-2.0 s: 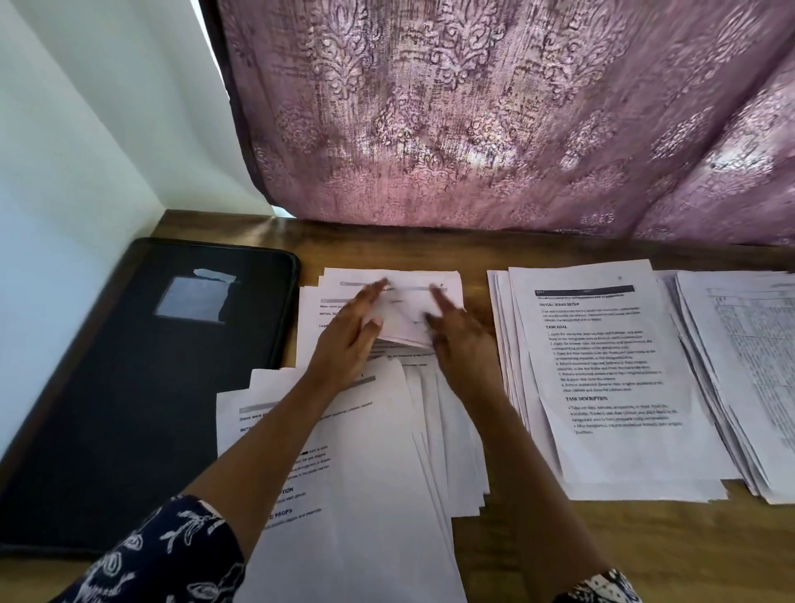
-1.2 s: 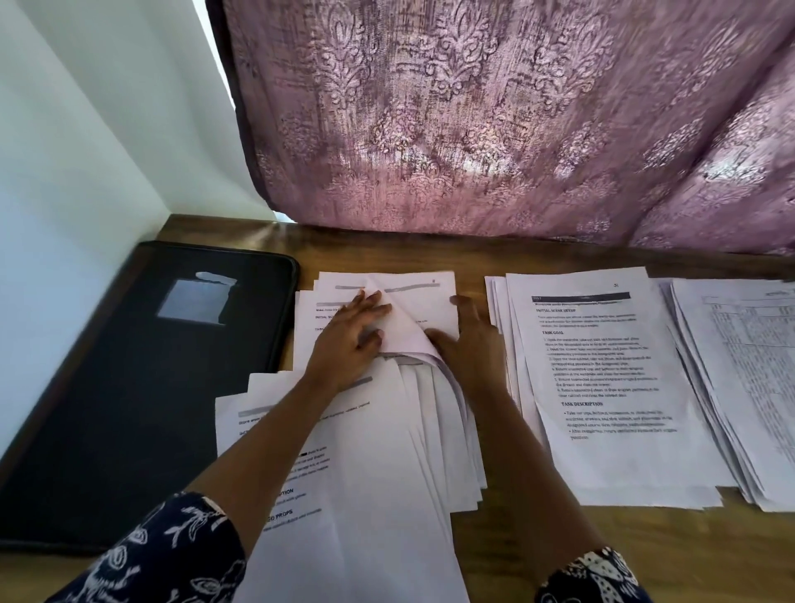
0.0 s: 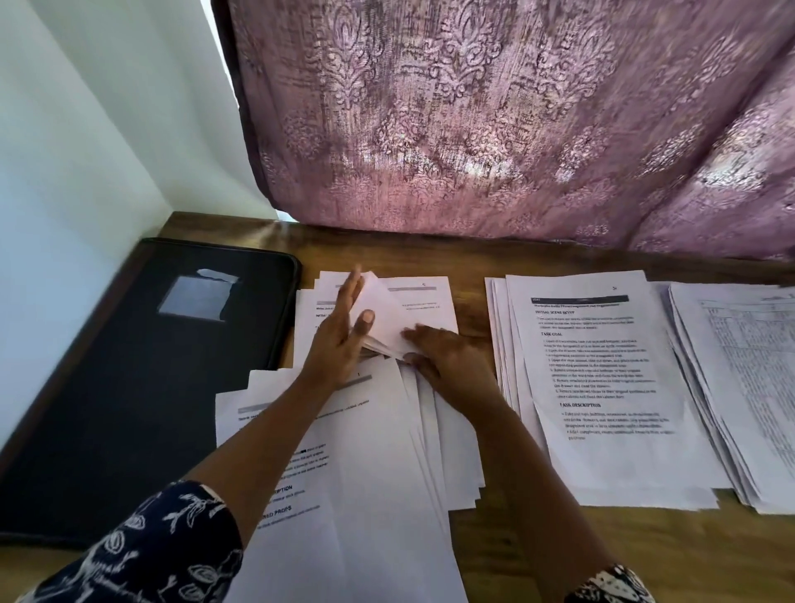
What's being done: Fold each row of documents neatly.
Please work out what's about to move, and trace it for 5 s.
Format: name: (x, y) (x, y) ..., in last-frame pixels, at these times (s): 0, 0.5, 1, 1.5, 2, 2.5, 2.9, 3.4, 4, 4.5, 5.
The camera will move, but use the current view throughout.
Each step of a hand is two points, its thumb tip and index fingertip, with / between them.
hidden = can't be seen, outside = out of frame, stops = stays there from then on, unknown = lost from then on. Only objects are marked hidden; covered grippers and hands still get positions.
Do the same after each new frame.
sheaf of creased printed pages: (355, 485) (355, 485) (355, 485) (355, 485) (365, 504) (372, 510) (370, 505) (372, 525) (380, 494) (371, 497) (362, 488)
loose stack of printed pages: (395, 352) (397, 351) (392, 354) (406, 365) (406, 365) (406, 365) (406, 365) (406, 365) (406, 365) (406, 365) (384, 329)
printed white sheet: (425, 305) (417, 305) (427, 295) (549, 267) (544, 340) (540, 375) (545, 373) (528, 370) hidden hidden hidden
left hand: (383, 313)/(368, 270) (377, 321)/(378, 297) (369, 316)/(376, 291) (410, 267)/(395, 243) (408, 411)/(397, 349) (406, 415)/(390, 354) (401, 413)/(392, 351) (354, 386)/(357, 364) (387, 353)/(375, 325) (388, 382)/(382, 343) (381, 374)/(380, 340)
right hand: (412, 357)/(408, 327) (421, 321)/(431, 289) (455, 313)/(456, 308) (644, 218)/(637, 212) (620, 252)/(625, 241) (605, 298)/(607, 287) (618, 292)/(621, 282) (617, 283)/(616, 264) (449, 388)/(436, 397) (440, 361)/(439, 341) (420, 308)/(446, 300)

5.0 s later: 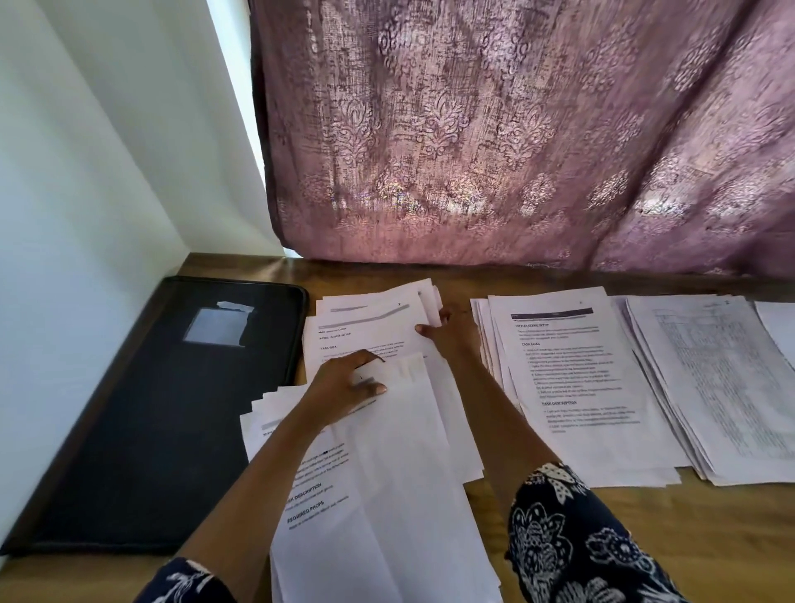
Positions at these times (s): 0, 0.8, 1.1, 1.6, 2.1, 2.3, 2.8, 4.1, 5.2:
sheaf of creased printed pages: (373, 485) (373, 486) (373, 486) (373, 486) (373, 486) (373, 486) (373, 486) (370, 495) (372, 519)
loose stack of printed pages: (385, 342) (411, 375) (410, 388) (409, 384) (410, 384) (412, 381) (423, 388) (351, 390) (351, 390)
printed white sheet: hidden hidden hidden hidden hidden hidden (435, 314) (503, 421) (502, 370)
left hand: (384, 382)/(381, 352) (401, 348)/(390, 325) (403, 341)/(399, 323) (402, 327)/(394, 297) (406, 342)/(402, 316) (406, 339)/(401, 314) (412, 335)/(395, 300) (371, 416)/(348, 362) (331, 388)/(341, 363)
right hand: (415, 323)/(437, 315) (449, 333)/(450, 304) (436, 336)/(445, 306) (427, 343)/(429, 319) (432, 340)/(439, 311) (429, 338)/(439, 308) (445, 335)/(449, 341) (510, 315)/(508, 306) (541, 296)/(541, 298)

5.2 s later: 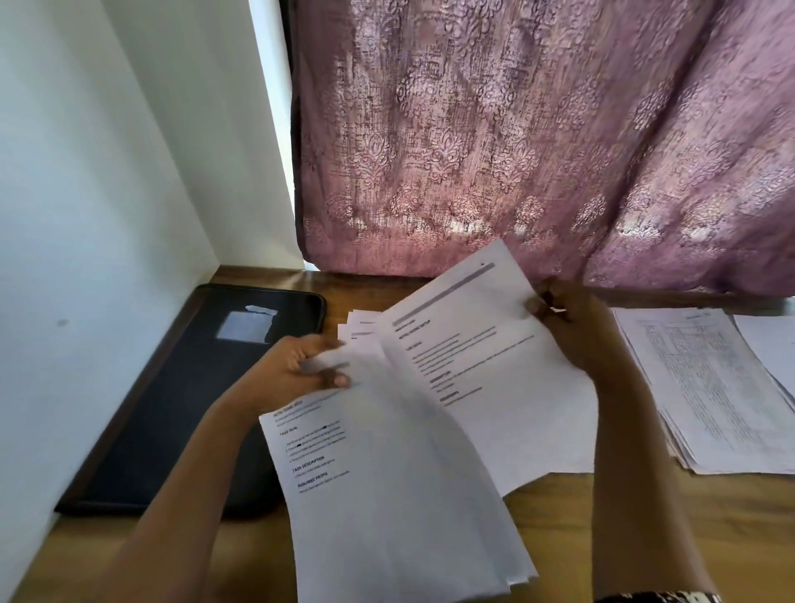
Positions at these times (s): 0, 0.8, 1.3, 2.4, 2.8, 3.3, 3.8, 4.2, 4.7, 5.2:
sheaf of creased printed pages: (385, 479) (387, 480) (395, 468) (389, 459) (389, 453) (389, 453) (389, 453) (389, 453) (389, 453) (406, 480)
loose stack of printed pages: (360, 326) (360, 326) (397, 334) (414, 327) (418, 350) (423, 322) (420, 337) (424, 341) (436, 337) (445, 339)
printed white sheet: hidden hidden hidden hidden hidden hidden hidden (438, 331) (478, 338) (553, 330)
left hand: (349, 377)/(359, 354) (381, 383)/(376, 371) (378, 377)/(374, 373) (384, 375)/(386, 349) (405, 349)/(404, 339) (404, 326)/(393, 300) (408, 344)/(399, 326) (410, 333)/(391, 308) (422, 359)/(413, 333) (423, 363)/(409, 342)
right hand: (528, 302)/(529, 304) (444, 376)/(437, 381) (438, 351)/(448, 344) (443, 349)/(441, 333) (431, 343)/(440, 312) (433, 367)/(427, 351) (437, 350)/(446, 318) (442, 356)/(453, 353) (498, 313)/(500, 316) (585, 255)/(588, 235)

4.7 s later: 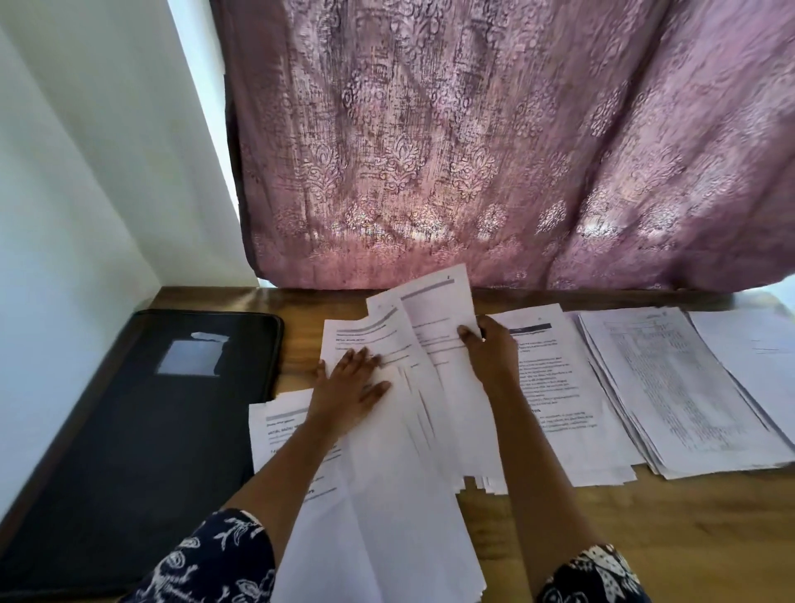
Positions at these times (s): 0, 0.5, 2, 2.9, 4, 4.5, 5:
sheaf of creased printed pages: (366, 497) (372, 527) (378, 518) (373, 531) (387, 529) (362, 541) (372, 516)
loose stack of printed pages: (391, 379) (402, 380) (402, 380) (392, 379) (402, 382) (402, 382) (378, 357)
printed white sheet: (445, 354) (519, 348) hidden hidden hidden hidden hidden
left hand: (387, 380)/(377, 351) (389, 383)/(373, 361) (356, 383)/(348, 363) (360, 409)/(352, 410) (358, 382)/(356, 355) (363, 405)/(362, 390) (352, 394)/(350, 395)
right hand: (463, 327)/(466, 329) (548, 270)/(550, 248) (433, 433)/(416, 427) (410, 371)/(424, 331) (436, 423)/(426, 427) (405, 453)/(403, 457) (402, 361)/(418, 328)

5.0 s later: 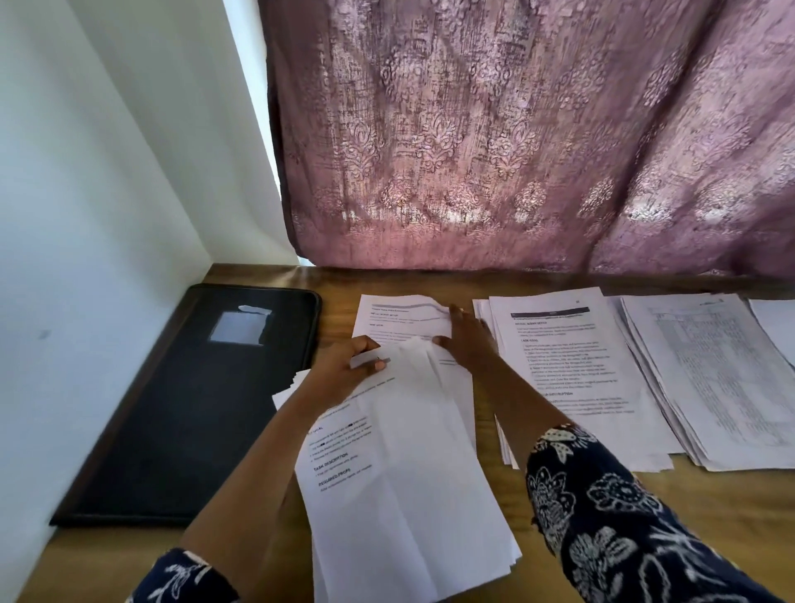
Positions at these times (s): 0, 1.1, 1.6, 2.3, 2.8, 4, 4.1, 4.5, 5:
sheaf of creased printed pages: (400, 466) (408, 441) (424, 322) (423, 304) (413, 290) (399, 415) stops
left hand: (384, 362)/(382, 363) (394, 325)/(365, 287) (390, 307)/(389, 287) (393, 347)/(387, 329) (384, 343)/(375, 332) (397, 361)/(390, 340) (396, 361)/(389, 343) (399, 335)/(386, 322) (406, 344)/(403, 333)
right hand: (433, 336)/(450, 305) (457, 399)/(461, 381) (466, 312)/(473, 297) (442, 341)/(455, 333) (440, 348)/(453, 335) (421, 351)/(436, 317) (425, 353)/(440, 320) (433, 369)/(431, 322) (439, 350)/(451, 316)

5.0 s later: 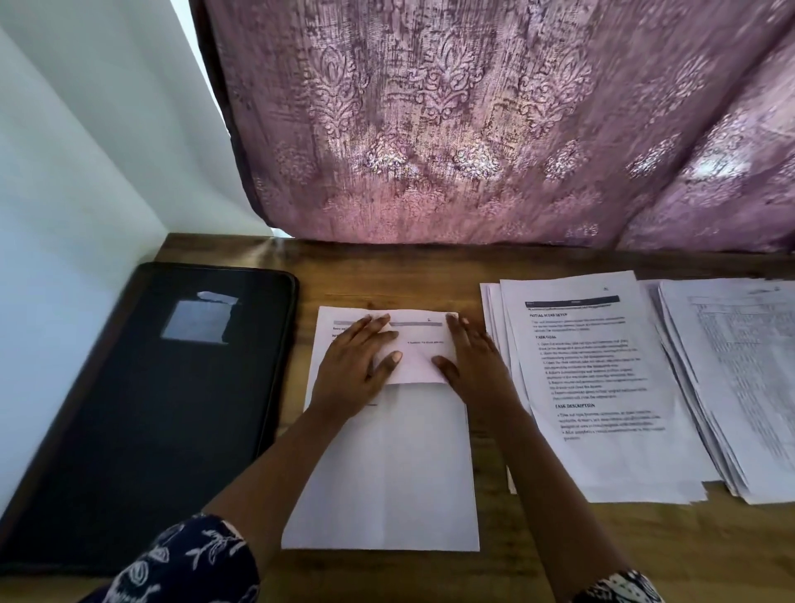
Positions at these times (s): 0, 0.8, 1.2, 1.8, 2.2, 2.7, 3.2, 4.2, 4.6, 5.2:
right hand: (436, 351)/(452, 309) (429, 367)/(423, 356) (433, 357)/(449, 324) (434, 357)/(430, 338) (436, 356)/(458, 325) (429, 353)/(425, 346) (432, 356)/(456, 332) (421, 367)/(416, 352) (435, 357)/(449, 328) (431, 352)/(426, 337)

